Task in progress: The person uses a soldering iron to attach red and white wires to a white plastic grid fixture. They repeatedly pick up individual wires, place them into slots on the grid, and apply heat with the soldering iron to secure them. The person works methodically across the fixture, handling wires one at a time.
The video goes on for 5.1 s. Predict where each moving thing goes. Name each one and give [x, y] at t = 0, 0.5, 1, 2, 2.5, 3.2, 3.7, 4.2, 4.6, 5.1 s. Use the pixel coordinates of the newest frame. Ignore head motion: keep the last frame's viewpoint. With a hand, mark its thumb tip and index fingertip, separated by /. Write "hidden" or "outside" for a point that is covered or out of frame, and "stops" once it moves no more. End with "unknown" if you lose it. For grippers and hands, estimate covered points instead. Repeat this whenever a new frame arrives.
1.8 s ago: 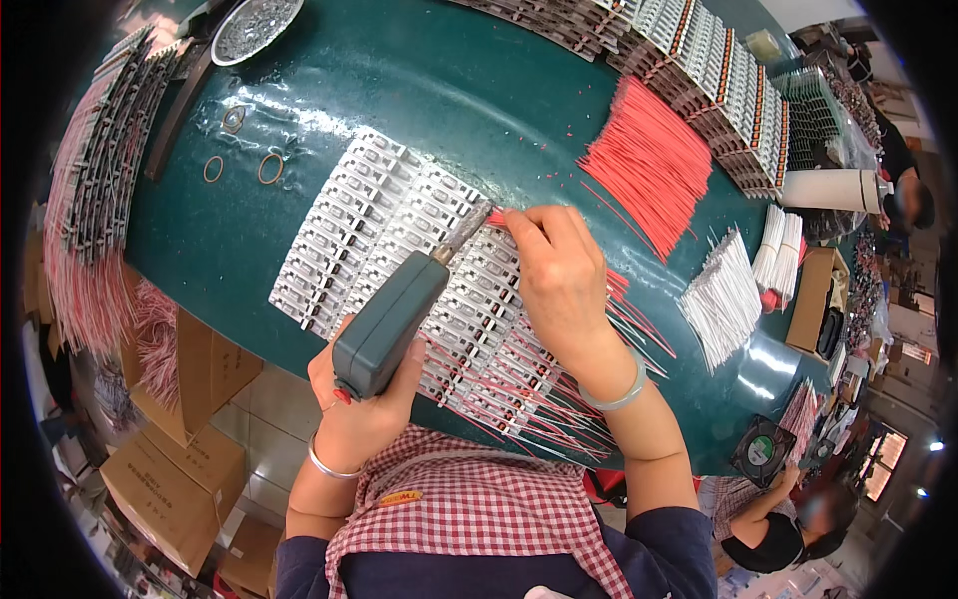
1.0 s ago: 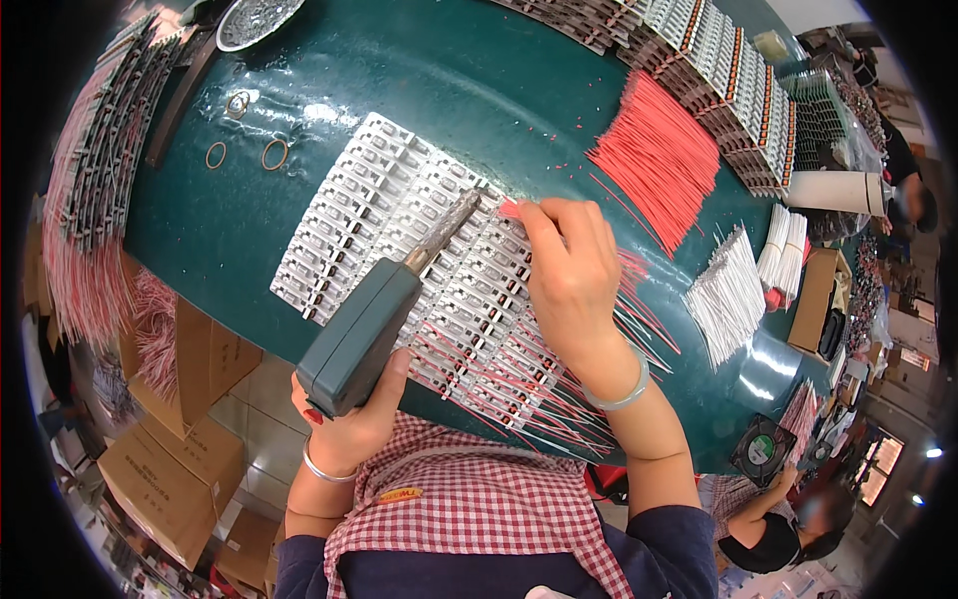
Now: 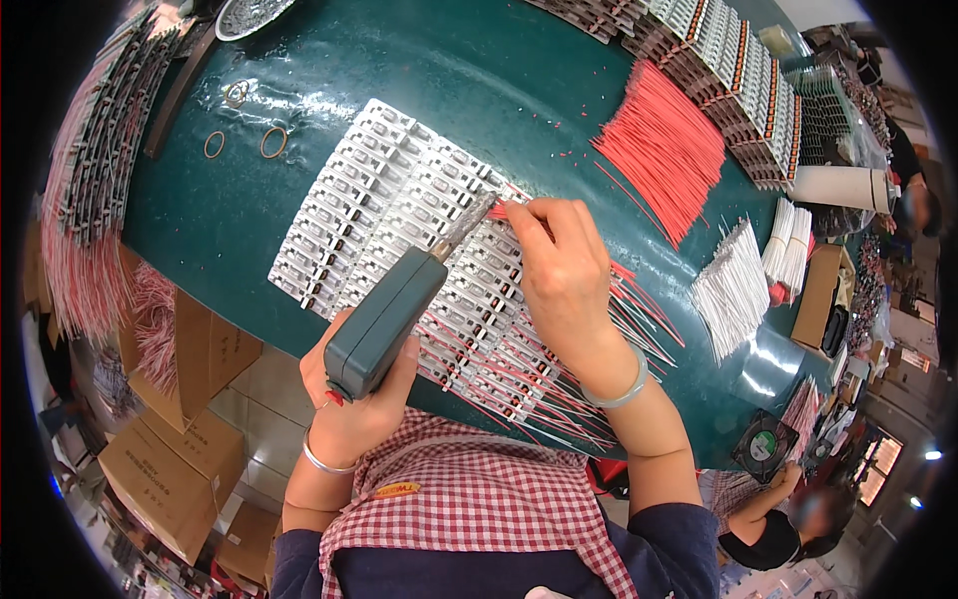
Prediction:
dark green soldering gun: [394, 307] [375, 315] [376, 320] [372, 316] [368, 321] [381, 322] [369, 331] [363, 338] [374, 336] [380, 341]
bunch of red wires: [498, 211] [497, 210] [501, 214] [501, 211] [496, 215] [490, 223] [488, 223] [485, 235] stops
left hand: [409, 342]/[398, 320] [402, 354]/[388, 326] [400, 357]/[385, 332] [399, 351]/[381, 327] [394, 358]/[379, 333] [399, 354]/[388, 334] [393, 361]/[379, 338] [387, 368]/[374, 344] [392, 367]/[381, 343] [391, 367]/[382, 347]
right hand: [526, 239]/[517, 206] [524, 238]/[519, 210] [527, 243]/[523, 211] [522, 233]/[521, 209] [520, 241]/[518, 213] [517, 245]/[512, 217] [518, 246]/[510, 218] [513, 263]/[506, 234] stops

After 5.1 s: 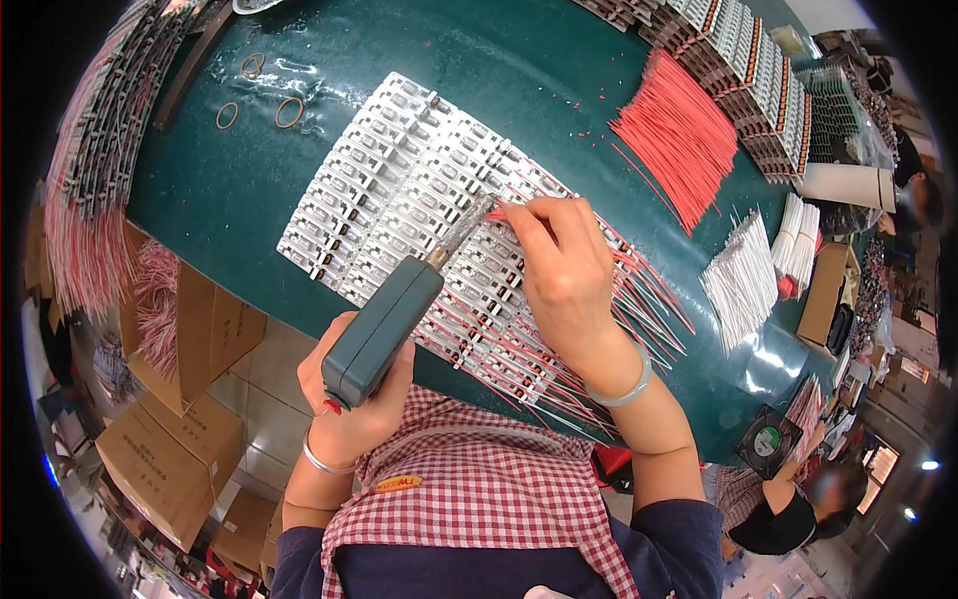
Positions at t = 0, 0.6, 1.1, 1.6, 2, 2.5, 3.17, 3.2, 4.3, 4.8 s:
dark green soldering gun: [391, 316] [370, 329] [377, 334] [376, 332] [364, 341] [371, 343] [355, 351] [355, 351] [366, 356] [355, 364]
bunch of red wires: [495, 214] [497, 212] [489, 225] [488, 226] [488, 225] [481, 238] [479, 236] [479, 236] [471, 248] [471, 251]
left hand: [402, 343]/[393, 322] [391, 360]/[378, 333] [394, 364]/[381, 339] [394, 361]/[383, 340] [388, 370]/[372, 345] [389, 371]/[376, 347] [380, 377]/[366, 354] [380, 378]/[364, 354] [384, 381]/[372, 361] [378, 389]/[363, 362]
right hand: [525, 239]/[519, 208] [524, 236]/[520, 208] [520, 252]/[512, 218] [519, 252]/[510, 220] [519, 252]/[511, 221] [513, 262]/[502, 231] [510, 260]/[500, 232] [510, 260]/[500, 233] [500, 273]/[489, 247] [499, 269]/[493, 248]

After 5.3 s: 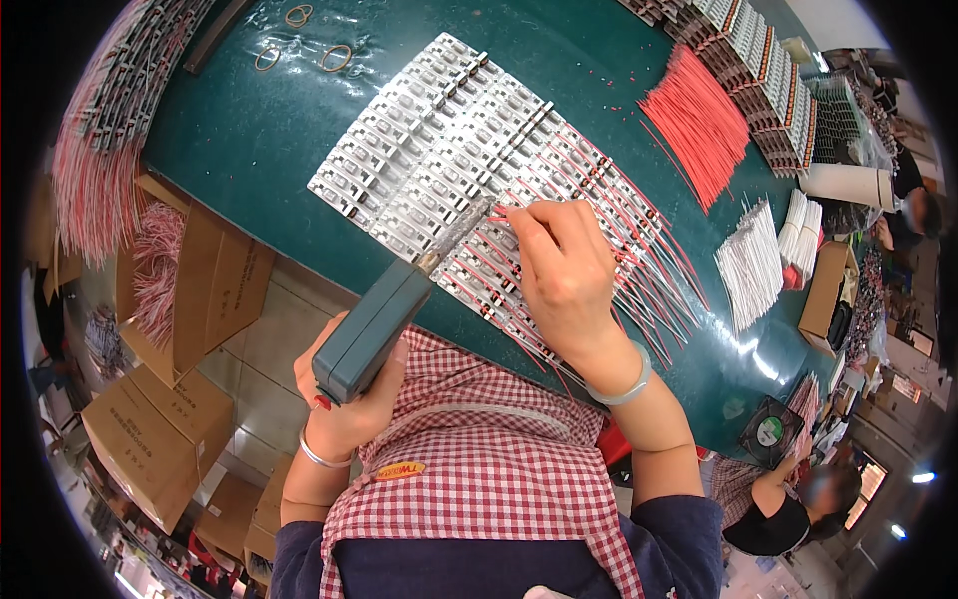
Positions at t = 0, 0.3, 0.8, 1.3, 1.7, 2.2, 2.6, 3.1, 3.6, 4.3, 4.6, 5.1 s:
dark green soldering gun: [380, 319] [383, 317] [370, 321] [384, 318] [386, 314] [369, 323] [370, 328] [381, 325] [357, 328] [328, 312] [331, 312] [304, 310]
left hand: [395, 347]/[386, 323] [399, 345]/[391, 322] [393, 351]/[382, 325] [400, 347]/[391, 323] [401, 342]/[392, 321] [393, 355]/[382, 330] [390, 358]/[379, 334] [394, 356]/[385, 337] [386, 358]/[370, 334] [357, 340]/[339, 313] [365, 342]/[346, 312] [358, 342]/[320, 302]
right hand: [525, 236]/[519, 213] [522, 237]/[519, 211] [523, 236]/[519, 213] [525, 239]/[517, 218] [526, 236]/[519, 214] [528, 236]/[517, 211] [516, 248]/[509, 225] [516, 244]/[507, 223] [515, 241]/[505, 222] [680, 183]/[687, 145] unknown

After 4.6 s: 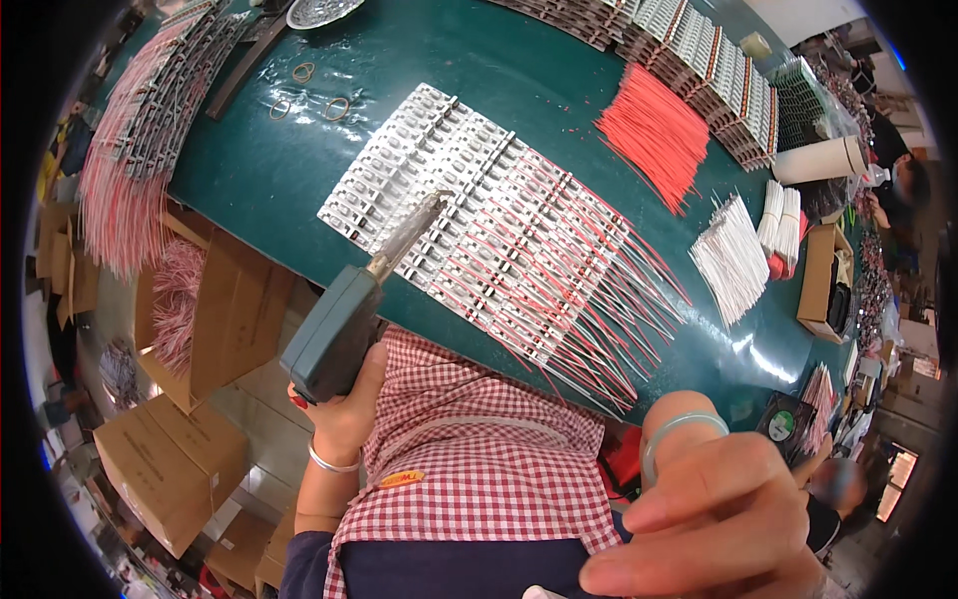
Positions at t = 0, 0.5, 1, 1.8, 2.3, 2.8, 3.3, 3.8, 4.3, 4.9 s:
dark green soldering gun: [338, 320] [315, 314] [297, 274] [325, 244] [323, 251] [369, 232] [429, 234] [440, 235] [417, 242] [413, 242]
bunch of white wires: hidden hidden [715, 259] [710, 247] [684, 178] [537, 163] [527, 169] stops
left hand: [369, 348]/[352, 320] [362, 344]/[329, 310] [340, 306]/[317, 274] [366, 279]/[347, 245] [366, 284]/[341, 249] [407, 272]/[382, 230] [445, 265]/[433, 241] [450, 264]/[442, 244] [437, 276]/[424, 247] [438, 281]/[425, 253]
right hand: outside [495, 548]/[473, 532] [709, 282]/[718, 265] [725, 256]/[723, 240] [612, 194]/[610, 190] [570, 182]/[558, 160] [554, 198]/[546, 166] stops

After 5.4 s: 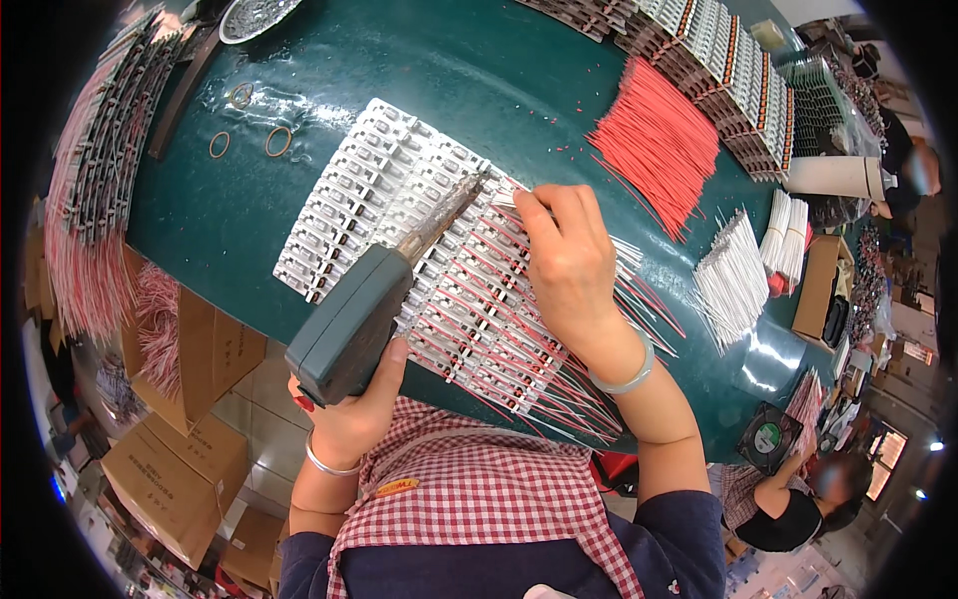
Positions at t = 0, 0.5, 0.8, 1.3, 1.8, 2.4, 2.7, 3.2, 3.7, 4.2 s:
dark green soldering gun: [358, 310] [384, 311] [391, 309] [371, 321] [371, 329] [385, 328] [369, 336] [369, 342] [376, 342] [364, 348]
bunch of white wires: [504, 196] [498, 211] [496, 211] [495, 212] [489, 227] [487, 223] [487, 221] [480, 237] stops
left hand: [396, 345]/[372, 314] [408, 341]/[391, 319] [409, 339]/[395, 318] [398, 352]/[384, 329] [392, 357]/[380, 335] [399, 353]/[389, 338] [391, 363]/[380, 342] [387, 371]/[374, 347] [390, 368]/[381, 350] [384, 375]/[370, 352]
right hand: [533, 230]/[528, 197] [527, 243]/[520, 208] [526, 242]/[518, 209] [524, 241]/[518, 209] [520, 257]/[513, 222] [516, 253]/[508, 218] [517, 252]/[510, 220] [513, 268]/[503, 231] stops

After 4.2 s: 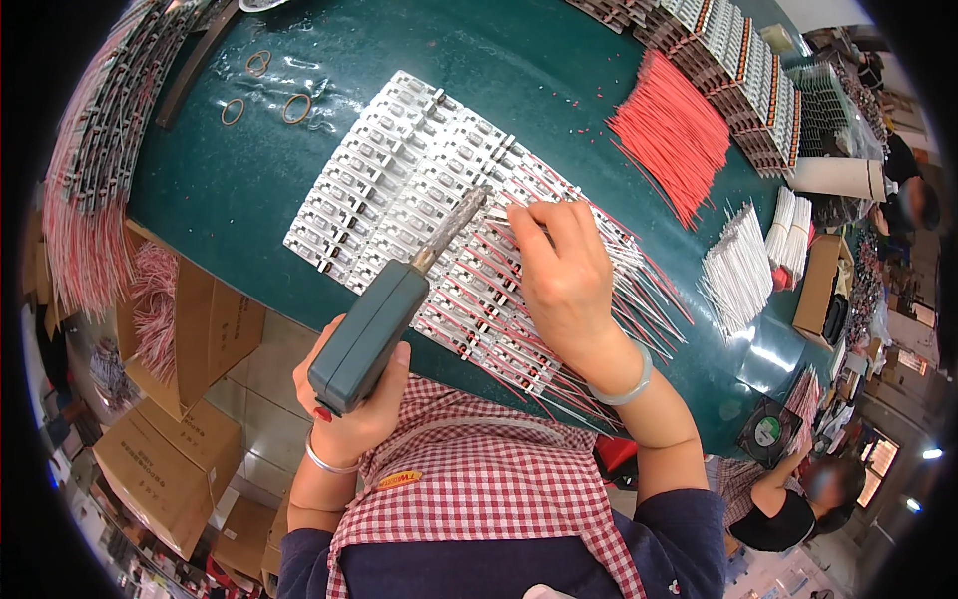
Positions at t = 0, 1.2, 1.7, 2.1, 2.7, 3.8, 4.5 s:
dark green soldering gun: [376, 322] [359, 338] [367, 345] [379, 342] [360, 354] [350, 369] [372, 367]
bunch of white wires: [498, 213] [490, 228] [482, 240] [482, 240] [483, 243] [474, 249] [469, 263]
left hand: [396, 352]/[383, 327] [386, 361]/[368, 338] [388, 372]/[373, 346] [390, 368]/[380, 348] [382, 379]/[369, 357] [378, 392]/[360, 363] [384, 387]/[375, 376]
right hand: [528, 243]/[522, 207] [520, 260]/[511, 225] [515, 273]/[505, 236] [515, 271]/[505, 233] [512, 274]/[503, 236] [505, 280]/[497, 244] [497, 291]/[488, 258]

